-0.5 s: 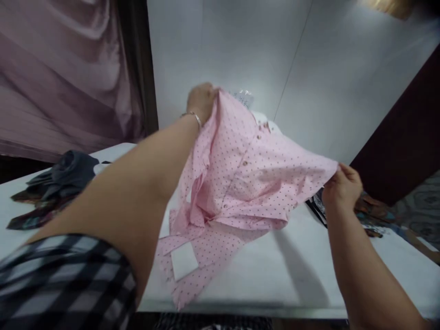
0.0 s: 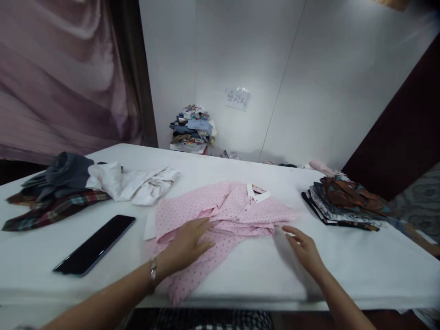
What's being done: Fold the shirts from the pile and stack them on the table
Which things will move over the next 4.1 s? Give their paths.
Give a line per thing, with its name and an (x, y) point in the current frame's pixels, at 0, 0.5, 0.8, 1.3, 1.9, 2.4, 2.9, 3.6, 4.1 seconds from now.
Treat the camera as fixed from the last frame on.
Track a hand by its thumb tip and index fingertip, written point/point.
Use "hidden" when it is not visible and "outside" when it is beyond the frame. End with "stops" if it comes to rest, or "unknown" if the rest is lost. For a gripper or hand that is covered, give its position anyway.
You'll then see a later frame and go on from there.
left hand: (212, 241)/(215, 224) (213, 269)/(213, 249) (214, 268)/(213, 249) (215, 268)/(213, 249) (213, 267)/(213, 250) (213, 274)/(218, 255) (211, 281)/(220, 259) (210, 269)/(213, 253) (208, 265)/(211, 254)
right hand: (287, 237)/(282, 229) (251, 233)/(242, 224) (254, 226)/(247, 225) (256, 239)/(249, 238) (258, 246)/(253, 247) (268, 267)/(264, 253) (267, 265)/(263, 250) (267, 264)/(262, 252) (268, 274)/(262, 255)

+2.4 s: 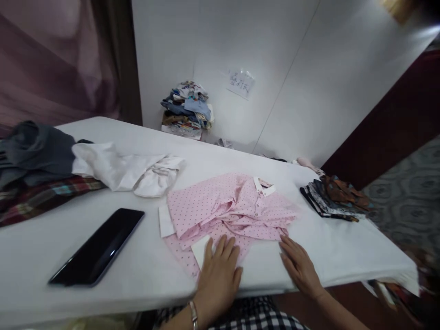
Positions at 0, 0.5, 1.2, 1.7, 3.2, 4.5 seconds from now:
pink polka-dot shirt: (225, 215) (225, 215) (225, 215) (225, 215) (228, 208) (248, 201)
left hand: (241, 266)/(241, 248) (234, 273)/(241, 251) (237, 262)/(236, 247) (235, 258)/(235, 247) (225, 251)/(231, 245) (206, 190)/(196, 196)
right hand: (283, 256)/(279, 243) (283, 255)/(278, 241) (283, 253)/(278, 243) (289, 263)/(284, 246) (274, 188)/(269, 190) (321, 206)/(319, 205)

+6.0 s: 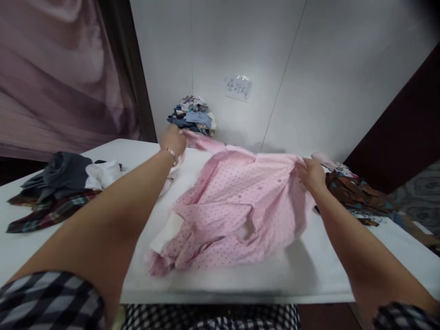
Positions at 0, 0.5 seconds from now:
pink polka-dot shirt: (237, 204) (231, 217)
left hand: (186, 137)/(181, 136) (201, 214)/(195, 205)
right hand: (297, 166)/(297, 163) (280, 215)/(278, 208)

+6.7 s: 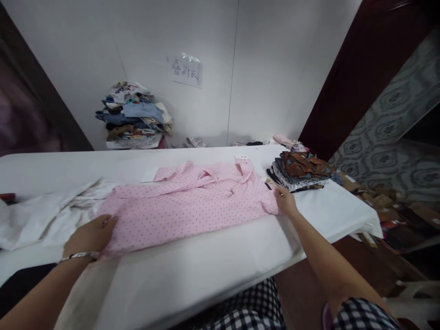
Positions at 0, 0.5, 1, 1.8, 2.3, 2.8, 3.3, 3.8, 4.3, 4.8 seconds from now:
pink polka-dot shirt: (192, 209) (193, 208) (192, 209) (194, 214) (194, 210) (195, 209) (196, 209) (198, 208) (205, 217) (202, 221)
right hand: (276, 194)/(272, 192) (265, 183)/(263, 182) (249, 171)/(251, 171) (232, 223)/(226, 216) (261, 217)/(259, 209) (263, 218)/(259, 209) (265, 217)/(259, 210) (272, 216)/(263, 209) (286, 217)/(275, 213) (255, 217)/(250, 209)

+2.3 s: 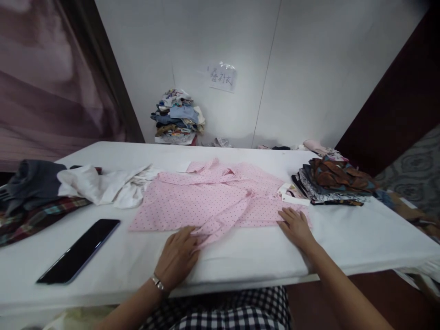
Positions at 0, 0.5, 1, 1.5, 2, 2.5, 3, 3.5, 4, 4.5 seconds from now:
pink polka-dot shirt: (217, 202) (217, 201) (218, 201) (220, 200) (225, 209) (222, 213) (219, 212) (223, 213) (215, 220) (218, 217)
left hand: (199, 253)/(203, 244) (162, 186)/(163, 195) (150, 199)/(147, 191) (151, 228)/(165, 216) (145, 236)/(163, 232) (156, 240)/(165, 227) (157, 214)/(160, 214) (175, 204)/(175, 196) stops
right hand: (280, 222)/(278, 213) (282, 223)/(278, 214) (285, 223)/(278, 215) (292, 223)/(282, 214) (308, 227)/(296, 221) (274, 220)/(269, 211) (264, 207)/(262, 207) (258, 192)/(252, 189) (205, 170)/(206, 165) (246, 134)/(248, 134)

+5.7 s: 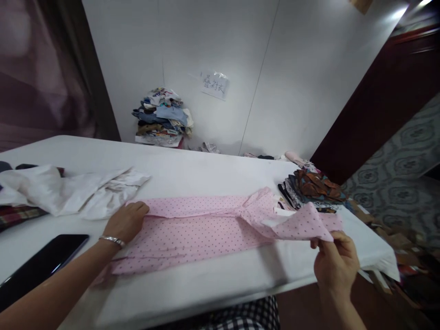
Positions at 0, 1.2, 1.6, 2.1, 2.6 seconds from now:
pink polka-dot shirt: (213, 229) (203, 230) (210, 227) (208, 231) (212, 230)
left hand: (141, 214)/(147, 217) (191, 220)/(190, 207) (186, 225)/(187, 225) (156, 204)/(148, 209) (140, 210)/(134, 201)
right hand: (317, 232)/(326, 236) (254, 197)/(247, 191) (266, 196)/(262, 196) (265, 194)/(264, 193) (264, 196)/(264, 196)

